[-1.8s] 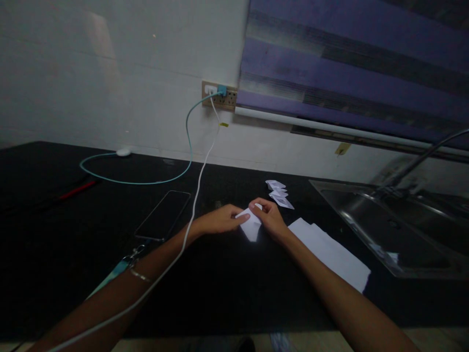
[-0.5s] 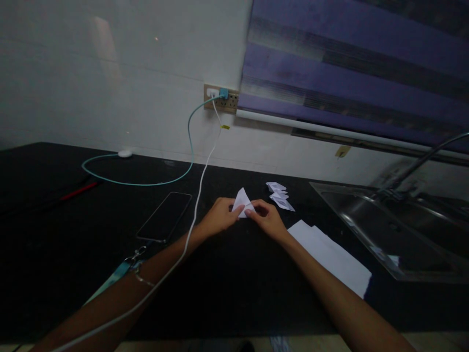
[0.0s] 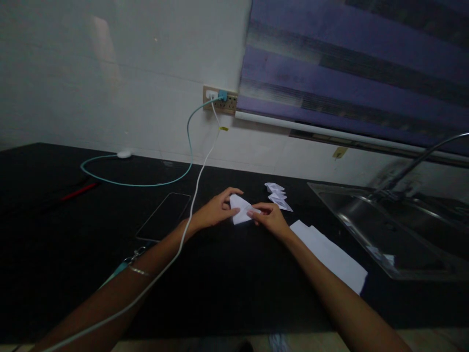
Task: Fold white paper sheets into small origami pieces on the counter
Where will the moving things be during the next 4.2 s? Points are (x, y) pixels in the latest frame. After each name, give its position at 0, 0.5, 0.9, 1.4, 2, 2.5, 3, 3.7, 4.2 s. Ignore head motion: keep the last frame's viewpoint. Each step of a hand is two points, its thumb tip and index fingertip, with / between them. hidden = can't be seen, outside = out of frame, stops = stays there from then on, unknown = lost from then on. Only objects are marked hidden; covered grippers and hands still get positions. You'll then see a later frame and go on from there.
left hand: (241, 211)/(242, 196) (241, 217)/(240, 219) (238, 219)/(238, 221) (238, 217)/(241, 216) (241, 215)/(244, 216) (235, 214)/(240, 215) (241, 211)/(240, 216) (240, 215)/(237, 220) (240, 219)/(237, 227)
right hand: (248, 213)/(248, 212) (250, 217)/(251, 213) (251, 217)/(249, 216) (250, 215)/(246, 215) (249, 215)/(246, 214) (250, 217)/(244, 211) (249, 218)/(242, 213) (254, 211)/(247, 201) (250, 214)/(253, 221)

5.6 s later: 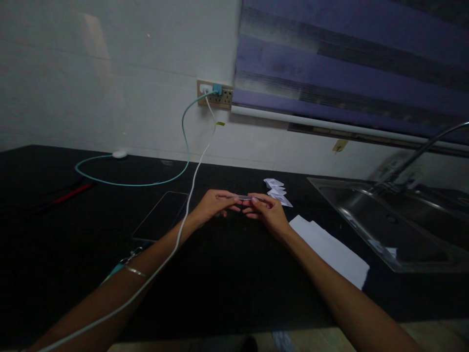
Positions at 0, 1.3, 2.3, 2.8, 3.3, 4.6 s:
left hand: (239, 200)/(242, 199) (234, 194)/(235, 198) (234, 192)/(229, 187) (246, 203)/(243, 215) (233, 187)/(239, 213) (239, 203)/(242, 210)
right hand: (254, 199)/(249, 195) (255, 200)/(250, 202) (255, 198)/(259, 196) (252, 201)/(255, 200) stops

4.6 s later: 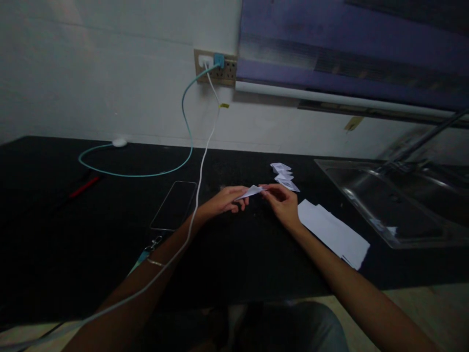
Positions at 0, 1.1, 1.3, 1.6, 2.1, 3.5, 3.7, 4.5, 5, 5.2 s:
folded white paper: (251, 192) (241, 210) (241, 208) (240, 208) (241, 201) (245, 180) (246, 181) (248, 180) (250, 187) (256, 191)
left hand: (249, 192)/(252, 198) (252, 200)/(251, 208) (251, 198)/(250, 207) (253, 198)/(251, 207) (247, 187)/(252, 207) (251, 189)/(250, 193) (251, 190)/(252, 191) (250, 181)/(255, 188) (249, 183)/(247, 202) (254, 192)/(256, 205)
right hand: (263, 192)/(264, 188) (259, 199)/(254, 196) (259, 199)/(257, 193) (257, 202)/(252, 197) (256, 203)/(255, 204) (254, 197)/(252, 192) (253, 197)/(253, 187) (247, 201)/(250, 196) (263, 183)/(259, 187) (263, 184)/(256, 182)

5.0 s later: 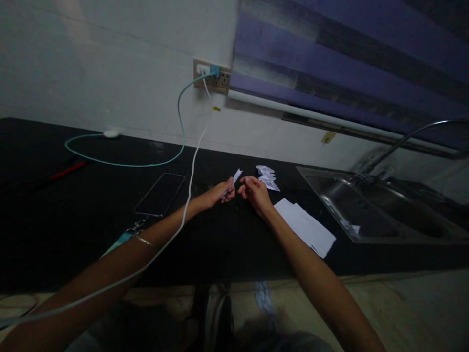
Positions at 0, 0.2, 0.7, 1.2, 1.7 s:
folded white paper: (234, 181) (239, 186) (237, 189) (235, 198) (227, 202)
left hand: (233, 177)/(231, 195) (237, 185)/(239, 199) (239, 189)/(240, 196) (239, 193)/(236, 198) (232, 196)/(229, 203)
right hand: (246, 178)/(242, 182) (246, 178)/(240, 178) (242, 183)/(240, 185) (239, 190)/(237, 189) (238, 191)/(244, 188)

